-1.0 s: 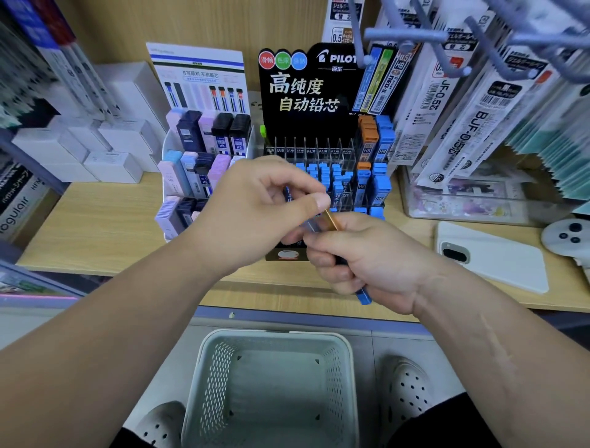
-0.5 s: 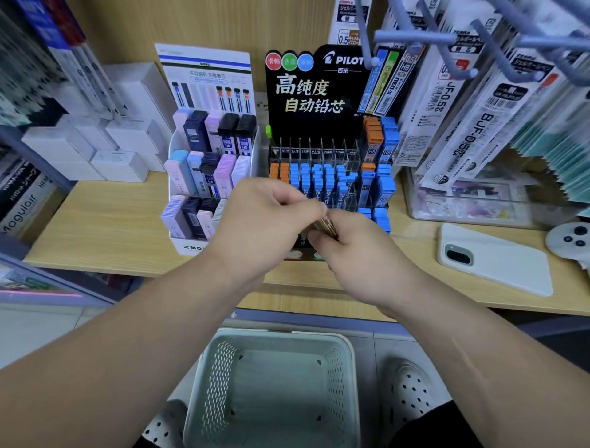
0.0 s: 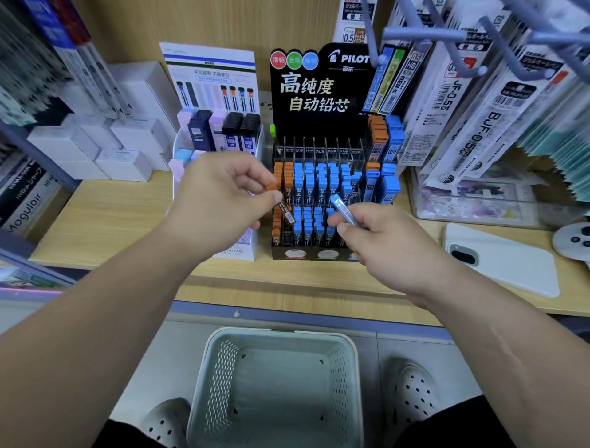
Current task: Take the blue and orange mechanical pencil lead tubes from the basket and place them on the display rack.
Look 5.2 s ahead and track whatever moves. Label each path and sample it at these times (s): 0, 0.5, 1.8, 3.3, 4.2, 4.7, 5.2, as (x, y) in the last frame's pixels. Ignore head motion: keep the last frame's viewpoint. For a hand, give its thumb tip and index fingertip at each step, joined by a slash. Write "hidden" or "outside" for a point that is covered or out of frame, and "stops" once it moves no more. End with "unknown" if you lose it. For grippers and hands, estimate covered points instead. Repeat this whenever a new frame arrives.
blue-capped pencil lead tube: (345, 211) (346, 210) (351, 212) (357, 170) (366, 174) (366, 175) hidden
blue-capped pencil lead tube: hidden hidden (391, 277) (441, 262) (422, 220) (413, 196) (379, 220)
left hand: (278, 193)/(273, 191) (282, 200)/(279, 198) (280, 231)/(267, 219) (353, 151)/(356, 146) (367, 144)/(357, 157) (394, 211)/(397, 221) (355, 174)/(362, 187)
right hand: (340, 218)/(324, 220) (343, 217)/(327, 220) (355, 227)/(332, 218) (414, 183)/(389, 203) (424, 194)/(409, 166) (421, 179)/(410, 151) (371, 214)/(372, 174)

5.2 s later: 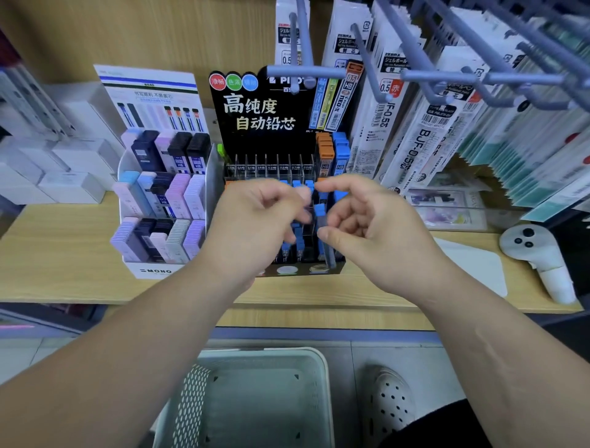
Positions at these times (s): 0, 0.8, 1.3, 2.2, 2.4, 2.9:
blue-capped pencil lead tube: (325, 236) (310, 191) hidden hidden hidden hidden
black Pilot lead display rack: (278, 168) (278, 168) (278, 168) (278, 168) (278, 168) (268, 176)
left hand: (301, 192)/(307, 204) (295, 198)/(277, 177) (292, 199)/(275, 180) (97, 224)/(101, 228) (109, 227)/(136, 235) (113, 225)/(140, 240)
right hand: (319, 230)/(315, 191) (314, 192)/(310, 186) (329, 192)/(324, 180) (348, 190)/(343, 211) (341, 187)/(334, 208) (325, 184)/(317, 209)

